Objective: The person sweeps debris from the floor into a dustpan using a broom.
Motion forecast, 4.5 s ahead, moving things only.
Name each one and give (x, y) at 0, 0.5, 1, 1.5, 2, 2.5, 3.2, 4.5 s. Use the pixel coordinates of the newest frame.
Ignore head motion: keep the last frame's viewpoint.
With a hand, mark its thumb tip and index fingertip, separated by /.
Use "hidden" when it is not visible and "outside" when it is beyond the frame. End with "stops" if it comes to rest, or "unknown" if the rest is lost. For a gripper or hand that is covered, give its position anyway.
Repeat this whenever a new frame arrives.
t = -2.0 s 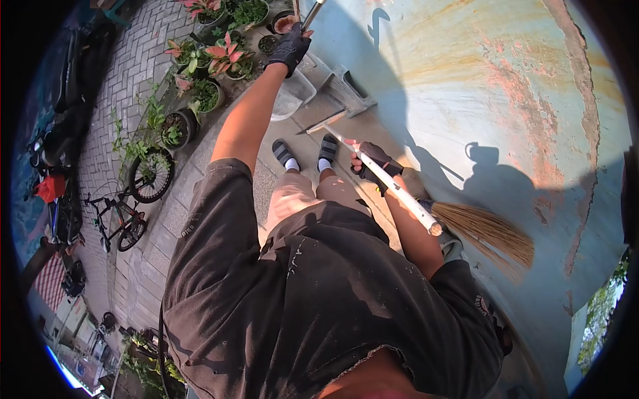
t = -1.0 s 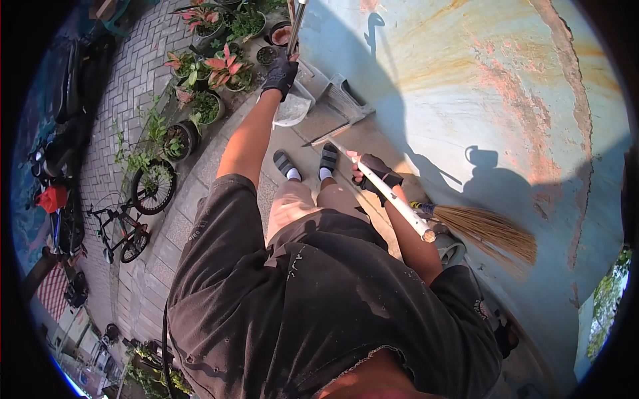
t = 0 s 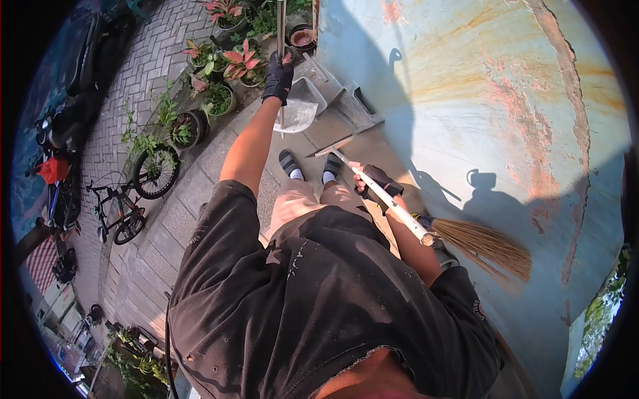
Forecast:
white long-handled dustpan: (298, 108) (288, 144) (233, 218) (202, 302) (194, 327) (209, 352) (218, 367) (236, 386)
white-handled broom with black bristles: (365, 180) (363, 171) (320, 193) (249, 253) (206, 291) (197, 324) (204, 349) (218, 377)
left hand: (290, 57)/(285, 58) (250, 147)/(253, 146) (209, 256)/(207, 252) (212, 329)/(209, 326) (213, 348)/(211, 347) (228, 368)/(226, 367) (236, 378)/(235, 378) (251, 393)/(250, 393)
right hand: (358, 164)/(351, 165) (356, 166)/(346, 163) (312, 192)/(303, 189) (243, 254)/(238, 250) (200, 292)/(202, 290) (194, 327)/(194, 323) (203, 351)/(203, 347) (217, 378)/(220, 377)

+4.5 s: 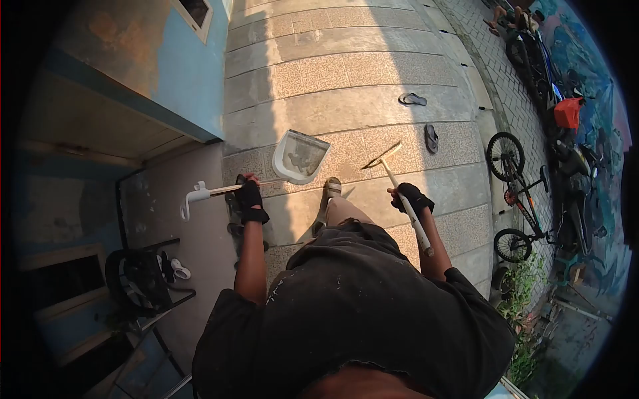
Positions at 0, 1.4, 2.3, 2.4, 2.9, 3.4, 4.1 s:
white long-handled dustpan: (300, 158) (200, 124) (209, 120) (210, 121) (208, 120) (210, 121) (210, 128)
white-handled broom with black bristles: (396, 187) (252, 121) (229, 124) (226, 117) (228, 127) (225, 114) (232, 123)
left hand: (251, 176)/(252, 174) (184, 133)/(187, 136) (199, 133)/(202, 137) (199, 134)/(202, 137) (200, 133)/(201, 136) (200, 137)/(202, 139) (203, 141)/(204, 143)
right hand: (398, 188)/(392, 192) (254, 134)/(255, 136) (232, 136)/(235, 132) (229, 131)/(233, 127) (229, 140)/(232, 136) (222, 127)/(228, 124) (231, 133)/(236, 131)

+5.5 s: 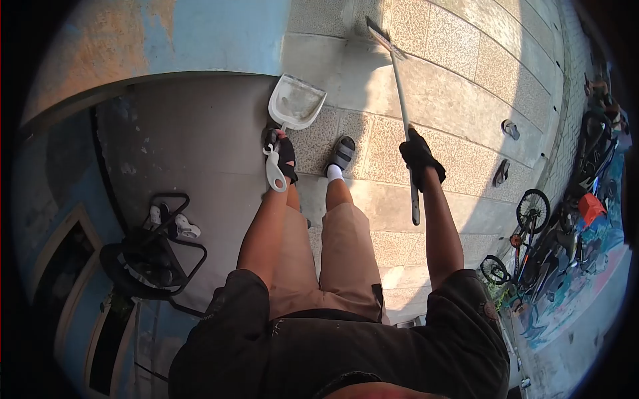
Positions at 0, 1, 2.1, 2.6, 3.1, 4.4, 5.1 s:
white long-handled dustpan: (296, 104) (292, 133) (288, 141) (289, 134) (291, 134) (376, 185) (386, 230)
white-handled broom with black bristles: (404, 112) (356, 114) (333, 166) (369, 141) (364, 166) (356, 222) (356, 198)
left hand: (283, 138)/(285, 135) (275, 167)/(277, 167) (275, 176)/(276, 175) (280, 176)/(282, 175) (285, 179)/(287, 178) (349, 208)/(357, 177) (354, 205)/(358, 190)
right hand: (404, 157)/(406, 137) (361, 137)/(361, 139) (354, 193)/(352, 189) (374, 183)/(376, 161) (388, 218)/(385, 194) (355, 255)/(336, 239) unknown

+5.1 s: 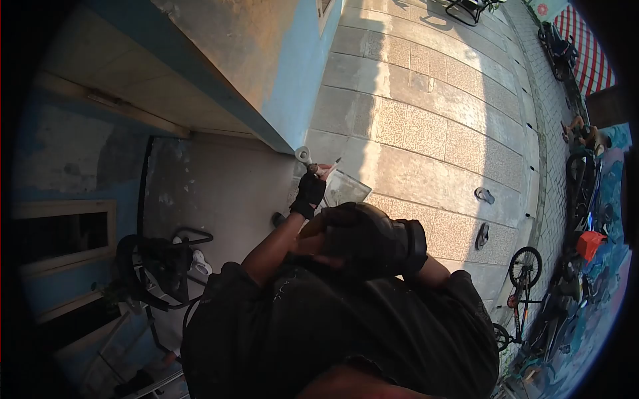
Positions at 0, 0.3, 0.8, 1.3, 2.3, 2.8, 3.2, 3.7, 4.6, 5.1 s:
white long-handled dustpan: (342, 191) (330, 185) (280, 182) (224, 189) (250, 183) (274, 181) (263, 172) (256, 174) (217, 178) (186, 162)
white-handled broom with black bristles: (329, 172) (313, 167) (267, 169) (237, 186) (318, 214) (338, 207) (292, 210) (267, 207) (243, 194) (213, 183)
left hand: (328, 174)/(329, 169) (313, 171)/(315, 165) (271, 176)/(274, 168) (243, 200)/(247, 189) (228, 188)/(231, 187) (237, 185)/(240, 184) (231, 178)/(233, 178) (229, 179)/(232, 180) (189, 186)/(190, 187) (162, 166)/(164, 167)
right hand: (319, 252)/(303, 243) (348, 386)/(304, 394) (298, 179)/(291, 181) (239, 183)/(237, 186) (312, 224)/(313, 226) (324, 217)/(324, 219) (287, 226)/(292, 223) (264, 221)/(268, 221) (243, 216)/(245, 219) (214, 199)/(217, 203)

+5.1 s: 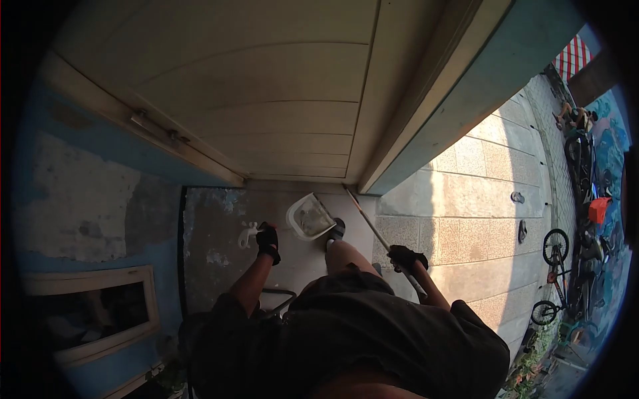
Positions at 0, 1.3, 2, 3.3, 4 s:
white long-handled dustpan: (310, 217) (223, 199) (183, 201) (154, 206) (149, 209)
white-handled broom with black bristles: (379, 237) (280, 216) (230, 210) (169, 220) (160, 212)
left hand: (270, 225)/(274, 227) (196, 197)/(200, 201) (163, 197)/(167, 200) (141, 205)/(144, 207) (132, 220)/(133, 220)
right hand: (389, 253)/(391, 257) (286, 228)/(287, 232) (231, 221)/(232, 224) (170, 227)/(170, 229) (163, 218)/(164, 221)

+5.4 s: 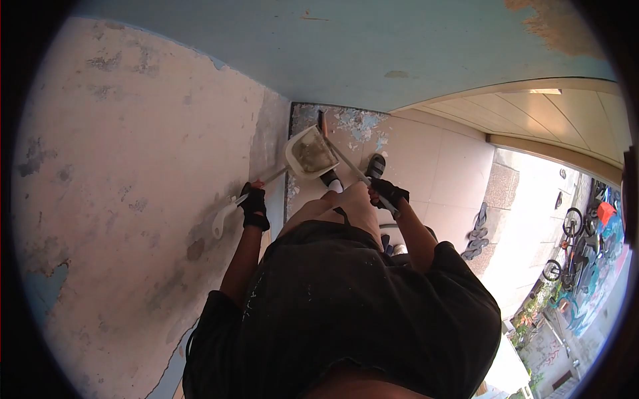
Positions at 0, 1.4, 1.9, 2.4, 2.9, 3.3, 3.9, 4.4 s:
white long-handled dustpan: (310, 154) (342, 155) (350, 167) (321, 167) (342, 171) (361, 184) (377, 214) (387, 196)
white-handled broom with black bristles: (353, 169) (417, 162) (413, 160) (386, 157) (409, 148) (407, 151) (403, 155) (413, 149)
left hand: (258, 188)/(258, 186) (305, 186)/(309, 184) (307, 190)/(313, 186) (284, 187)/(290, 184) (320, 206)/(324, 201) (337, 222)/(339, 219) (367, 244)/(369, 239) (382, 238)/(382, 236)
right hand: (373, 181)/(373, 186) (438, 170)/(438, 174) (432, 161)/(431, 166) (405, 153)/(404, 161) (428, 146)/(425, 150) (423, 144)/(423, 149) (418, 148)/(419, 150) (437, 150)/(434, 146)

